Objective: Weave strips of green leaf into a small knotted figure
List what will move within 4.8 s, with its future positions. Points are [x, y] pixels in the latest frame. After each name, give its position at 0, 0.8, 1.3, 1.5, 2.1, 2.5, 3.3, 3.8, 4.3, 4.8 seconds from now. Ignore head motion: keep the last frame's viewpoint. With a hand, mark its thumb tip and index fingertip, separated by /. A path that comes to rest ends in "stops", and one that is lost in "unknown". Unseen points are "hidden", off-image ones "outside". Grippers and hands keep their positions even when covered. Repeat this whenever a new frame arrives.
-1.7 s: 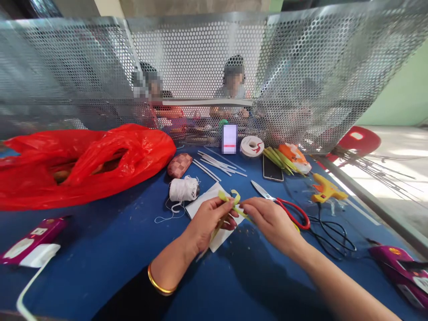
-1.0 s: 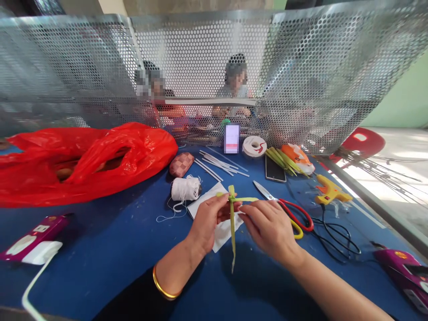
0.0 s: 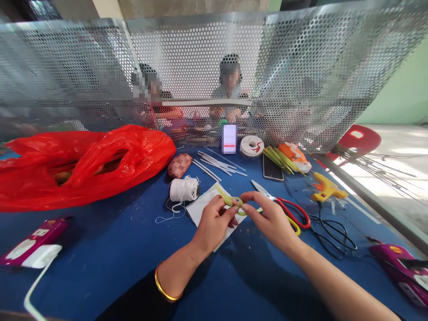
woven green leaf strips: [236, 204] [249, 234] [247, 230] [232, 221] [219, 205] [227, 210] [234, 210] [232, 210] [234, 215] [228, 207]
left hand: [240, 206]/[242, 204] [258, 235]/[261, 234] [258, 230]/[256, 237] [242, 212]/[245, 212] [224, 199]/[227, 195] [232, 204]/[233, 200] [240, 203]/[243, 202] [238, 201]/[243, 205] [242, 206]/[249, 211] [233, 202]/[240, 203]
right hand: [243, 204]/[240, 199] [237, 210]/[238, 220] [240, 216]/[243, 221] [237, 234]/[229, 235] [230, 235]/[224, 233] [222, 247]/[211, 242] [249, 196]/[249, 200] [246, 197]/[250, 207] [242, 201]/[245, 209] [248, 225]/[237, 213]

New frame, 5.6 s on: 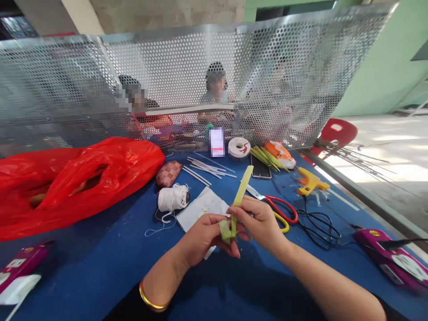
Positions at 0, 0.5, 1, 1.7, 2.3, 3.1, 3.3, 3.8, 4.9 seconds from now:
left hand: [236, 222]/[248, 232] [243, 229]/[249, 240] [235, 224]/[240, 227] [236, 226]/[237, 229] [237, 227]/[239, 227] [233, 221]/[236, 222] [234, 223]/[235, 224] [236, 228]/[239, 225] [236, 220]/[241, 224]
right hand: [230, 207]/[234, 222] [226, 212]/[236, 228] [237, 220]/[233, 225] [246, 229]/[238, 233] [236, 210]/[234, 208] [233, 206]/[236, 214] [236, 213]/[239, 215] [240, 212]/[239, 207] [230, 209]/[235, 210]

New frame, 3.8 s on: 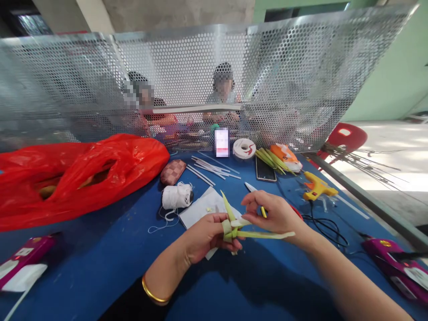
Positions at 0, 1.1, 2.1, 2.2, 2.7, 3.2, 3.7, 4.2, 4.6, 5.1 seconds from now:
woven green leaf strips: [230, 231] [233, 228] [230, 224] [230, 224] [233, 224] [232, 221] [238, 223] [231, 222] [226, 219] [230, 222]
left hand: [241, 229]/[243, 227] [241, 221]/[245, 226] [235, 220]/[243, 219] [237, 221]/[243, 220] [243, 226]/[248, 226] [233, 209]/[243, 216] [233, 213]/[246, 219] [230, 207]/[239, 217] [220, 202]/[223, 209] [218, 201]/[220, 212]
right hand: [245, 213]/[244, 208] [235, 210]/[240, 212] [242, 216]/[244, 219] [239, 219]/[242, 222] [227, 231]/[225, 221] [232, 216]/[231, 206] [241, 198]/[241, 205] [234, 206]/[225, 207] [234, 205]/[229, 211] [236, 205]/[232, 213]

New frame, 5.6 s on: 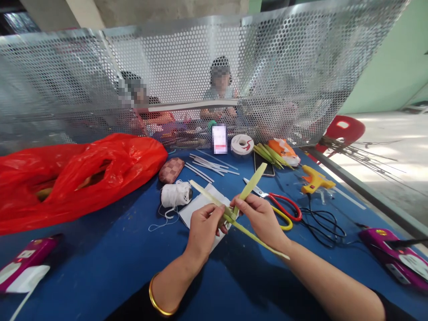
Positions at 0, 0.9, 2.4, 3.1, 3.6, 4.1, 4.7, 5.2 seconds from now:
woven green leaf strips: [231, 215] [217, 208] [235, 213] [235, 209] [240, 208] [233, 211] [234, 220] [238, 231]
left hand: [226, 205]/[228, 217] [214, 196]/[215, 207] [234, 210]/[240, 218] [235, 214]/[233, 197] [221, 202]/[216, 218] [232, 202]/[237, 204] [235, 207]/[242, 219] [242, 219]/[243, 231]
right hand: [234, 200]/[232, 206] [223, 221]/[229, 224] [244, 190]/[247, 210] [233, 201]/[221, 206] [235, 201]/[236, 206] [233, 204]/[225, 202] [234, 204]/[232, 211] [232, 201]/[233, 210]

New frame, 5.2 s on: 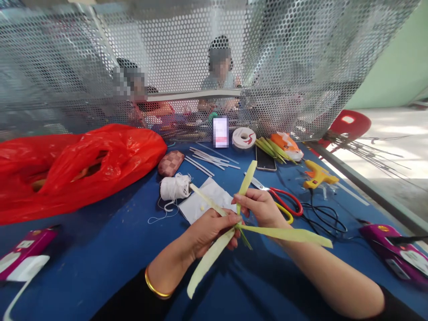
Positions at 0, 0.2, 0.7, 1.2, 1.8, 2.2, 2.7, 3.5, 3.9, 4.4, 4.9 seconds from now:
woven green leaf strips: [238, 225] [238, 219] [228, 207] [223, 200] [226, 201] [225, 200] [222, 198] [215, 191] [229, 205] [230, 210] [237, 223]
left hand: [242, 214]/[243, 225] [241, 209]/[246, 219] [238, 207]/[232, 209] [232, 203]/[233, 202] [232, 203]/[233, 200] [232, 202]/[232, 198] [229, 198]/[229, 196] [222, 192]/[224, 188] [233, 199]/[232, 208] [234, 199]/[238, 208] [245, 219]/[245, 230]
right hand: [233, 195]/[233, 204] [231, 194]/[233, 203] [238, 197]/[238, 204] [235, 202]/[241, 212] [233, 238]/[221, 239] [228, 234]/[224, 237] [226, 238]/[221, 241] [235, 213]/[230, 216] [235, 198]/[238, 210] [252, 178]/[250, 186] [235, 197]/[238, 207]

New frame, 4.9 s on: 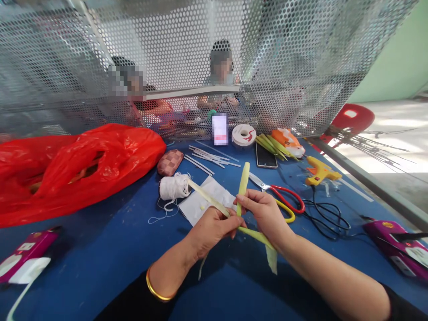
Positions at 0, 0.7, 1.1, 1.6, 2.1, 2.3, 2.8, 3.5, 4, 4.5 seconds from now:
woven green leaf strips: [238, 222] [235, 212] [229, 210] [224, 208] [227, 212] [226, 213] [229, 209] [232, 212] [232, 211] [225, 204]
left hand: [246, 218]/[246, 229] [235, 200]/[241, 208] [229, 198]/[227, 208] [222, 197]/[222, 210] [223, 198]/[224, 211] [221, 198]/[221, 211] [223, 192]/[223, 205] [240, 206]/[240, 216] [234, 198]/[236, 211] [231, 199]/[229, 205]
right hand: [235, 196]/[238, 206] [239, 188]/[237, 198] [228, 202]/[229, 205] [223, 212]/[222, 205] [222, 215]/[222, 210] [221, 216]/[224, 213] [233, 196]/[230, 202] [234, 198]/[235, 205] [234, 192]/[232, 198] [233, 205]/[232, 209]

